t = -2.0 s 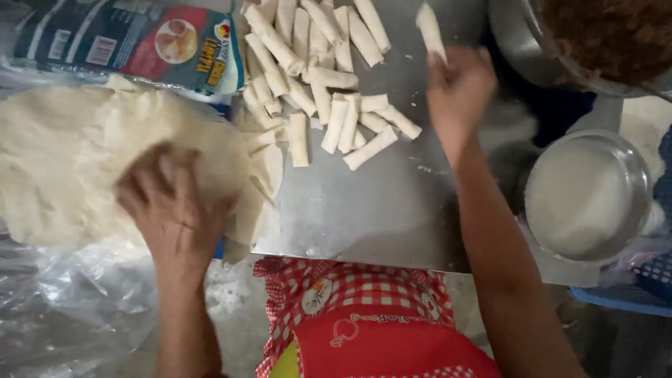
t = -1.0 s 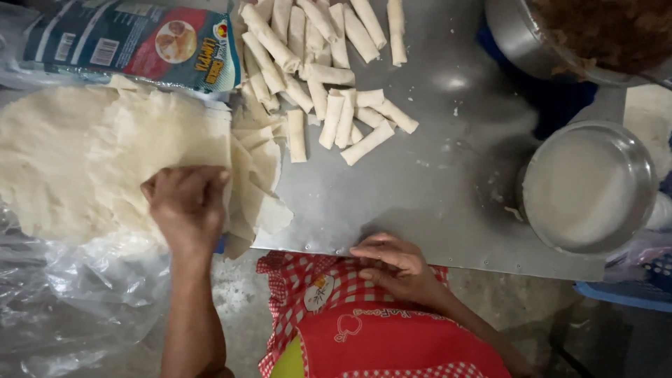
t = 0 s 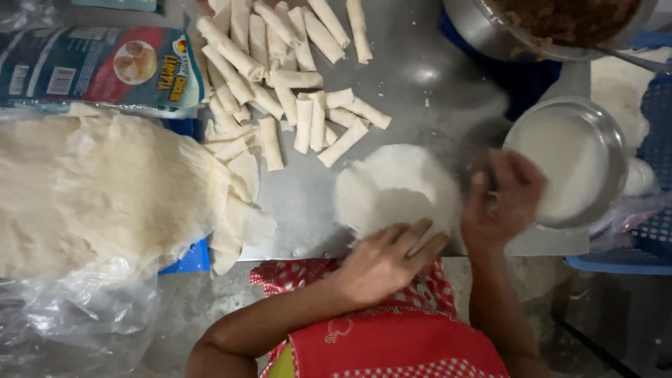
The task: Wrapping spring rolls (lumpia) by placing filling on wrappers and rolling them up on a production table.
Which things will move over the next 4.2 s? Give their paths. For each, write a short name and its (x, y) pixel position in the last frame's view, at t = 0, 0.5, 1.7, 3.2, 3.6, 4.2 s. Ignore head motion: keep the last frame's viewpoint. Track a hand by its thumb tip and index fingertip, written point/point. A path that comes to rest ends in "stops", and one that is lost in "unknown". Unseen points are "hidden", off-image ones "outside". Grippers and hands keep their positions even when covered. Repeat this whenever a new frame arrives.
round lumpia wrapper: (397, 196) (389, 204) stops
metal fork: (630, 59) (630, 59) hidden (429, 231) (498, 175) (650, 55)
left hand: (421, 251)/(438, 235) (371, 254)/(389, 220) (366, 256)/(375, 245) (369, 250)/(362, 208) (362, 266)/(364, 241) (366, 249)/(359, 240)
right hand: (477, 169)/(498, 151) (428, 216)/(440, 212) (648, 19)/outside (433, 233)/(429, 237) (566, 191)/(577, 183) (552, 114)/(628, 71)

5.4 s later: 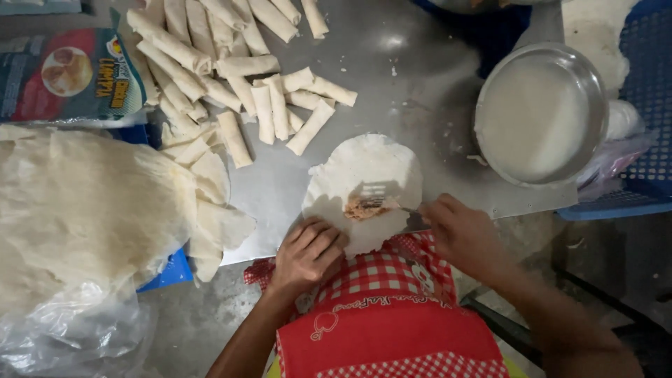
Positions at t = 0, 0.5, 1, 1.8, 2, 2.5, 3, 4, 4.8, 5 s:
round lumpia wrapper: (363, 192) (363, 192) (363, 192) (370, 177) (368, 184) (368, 181) (359, 183) (356, 179) (348, 176) (352, 188)
metal fork: (404, 208) (408, 207) (467, 144) outside stops
left hand: (344, 243)/(340, 244) (348, 244)/(338, 246) (341, 240)/(341, 234) (365, 215)/(368, 199) (356, 229)/(353, 213) (343, 208)/(340, 194) (332, 226)/(342, 216) (369, 207)/(362, 191) (360, 220)/(358, 205) (355, 221)/(356, 208)
right hand: (426, 220)/(422, 217) (440, 220)/(431, 212) (557, 58)/(599, 1) (391, 213)/(373, 200) (389, 214)/(381, 207) (393, 197)/(401, 181) (392, 219)/(379, 210) (446, 179)/(471, 153) (357, 218)/(334, 180) (372, 180)/(357, 149)

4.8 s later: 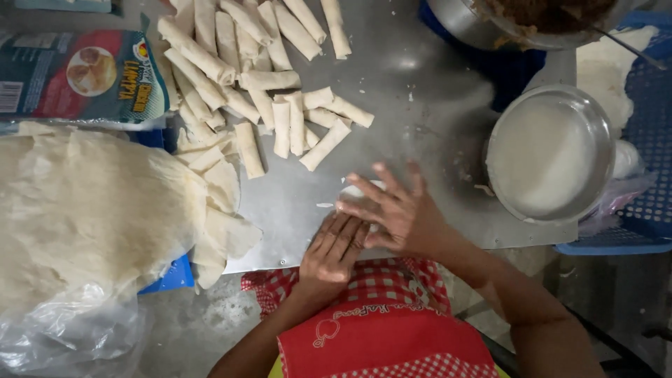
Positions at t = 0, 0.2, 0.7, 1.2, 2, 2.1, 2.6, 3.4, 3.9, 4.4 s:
round lumpia wrapper: (362, 195) (365, 207) (369, 206) (371, 204) (372, 200) (370, 204) (359, 196) (375, 235) (344, 205) (339, 108)
left hand: (369, 239)/(368, 223) (362, 239)/(364, 226) (364, 222)/(364, 218) (361, 212)/(360, 214) (364, 210)/(359, 204) (365, 206)/(361, 186) (357, 189)/(351, 159) (279, 194)/(275, 182) (237, 199)/(240, 179) (245, 196)/(247, 181)
right hand: (364, 235)/(344, 195) (381, 198)/(369, 166) (373, 229)/(371, 222) (371, 226)/(368, 220) (372, 217)/(369, 205) (373, 213)/(370, 201) (371, 219)/(360, 197) (359, 260)/(350, 227) (337, 210)/(319, 172) (340, 122)/(328, 100)

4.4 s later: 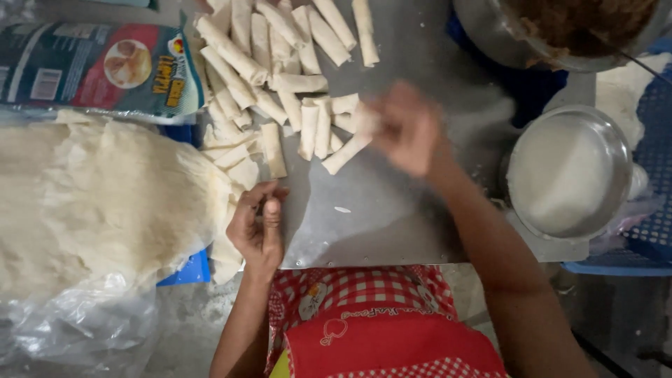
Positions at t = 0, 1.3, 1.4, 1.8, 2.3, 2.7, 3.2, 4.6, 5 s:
round lumpia wrapper: (368, 119) (355, 84) stops
round lumpia wrapper: hidden (397, 200) (400, 201) (404, 242) (371, 193) (378, 209) (389, 217) (480, 267) (430, 206)
torn wrapper scrap: hidden (341, 199) (340, 201) (197, 170) (208, 140) stops
torn lumpia wrapper: hidden hidden hidden hidden hidden (345, 175) (344, 177) (225, 190) (233, 184)
left hand: (273, 201)/(275, 186) (333, 178)/(331, 160) (330, 181)/(327, 159) (302, 194)/(260, 155) (350, 182)/(349, 163) (384, 205)/(383, 197) (372, 205)/(376, 195) (249, 239)/(312, 226) (384, 237)/(369, 210)
right hand: (369, 133)/(359, 111) (400, 192)/(407, 174) (407, 197)/(416, 179) (408, 228)/(415, 204) (408, 199)/(411, 188) (405, 200)/(401, 196) (399, 215)/(405, 202) (525, 251)/(503, 267) (494, 226)/(477, 189)

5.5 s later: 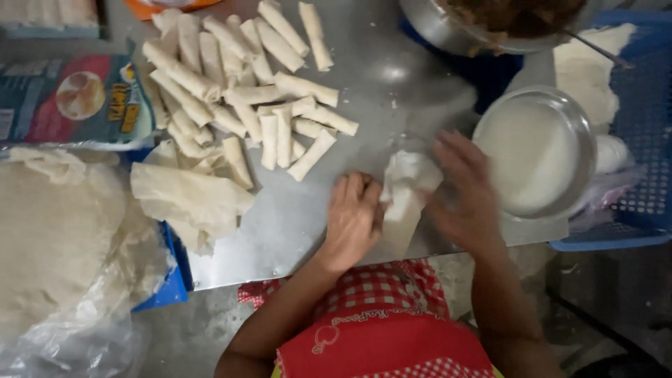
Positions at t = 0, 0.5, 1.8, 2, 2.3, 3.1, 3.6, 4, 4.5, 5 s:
metal fork: (594, 47) (594, 47) (594, 47) (594, 47) (594, 47) (571, 36) (485, 148) (432, 216) (456, 225) (542, 58)
round lumpia wrapper: (407, 200) (407, 277) (380, 195) (389, 184) (386, 196) (386, 196) (386, 196) (386, 196) (387, 199) (400, 183)
left hand: (384, 209)/(378, 200) (360, 295)/(414, 274) (375, 255)/(374, 252) (369, 253)/(373, 255) (365, 272)/(357, 263) (313, 236)/(318, 236) (325, 241)/(329, 225) (367, 243)/(368, 238) (357, 248)/(362, 244) (369, 174)/(378, 177)
right hand: (425, 192)/(438, 151) (411, 298)/(392, 246) (386, 198)/(406, 149) (350, 227)/(353, 168) (578, 83)/(618, 30) (591, 21)/(602, 48) (512, 143)/(523, 162) (456, 217)/(461, 222) (473, 223)/(475, 229) (545, 64)/(554, 57)

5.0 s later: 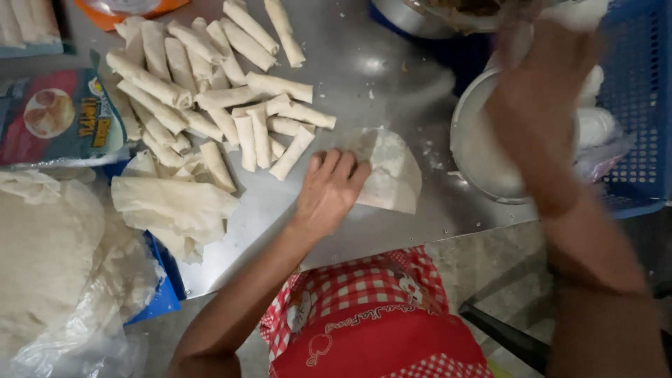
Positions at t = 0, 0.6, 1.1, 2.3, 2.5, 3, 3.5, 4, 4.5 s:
metal fork: (509, 31) (543, 26) stops
round lumpia wrapper: (383, 171) (369, 176) (370, 171) (375, 161) (376, 161) (375, 170) stops
left hand: (351, 166)/(360, 167) (358, 212)/(355, 213) (369, 207)/(365, 202) (360, 193)/(371, 183) (361, 192)/(373, 186) (365, 198)/(367, 196) (366, 188)/(364, 180) (361, 183)/(360, 181) (364, 163)/(357, 152)
right hand: (512, 36)/(521, 29) (375, 226)/(365, 215) (369, 212)/(373, 201) (382, 195)/(376, 192) (382, 198)/(375, 194) (378, 204)/(372, 199) (386, 187)/(381, 181) (384, 190)/(373, 181) (388, 172)/(392, 152)

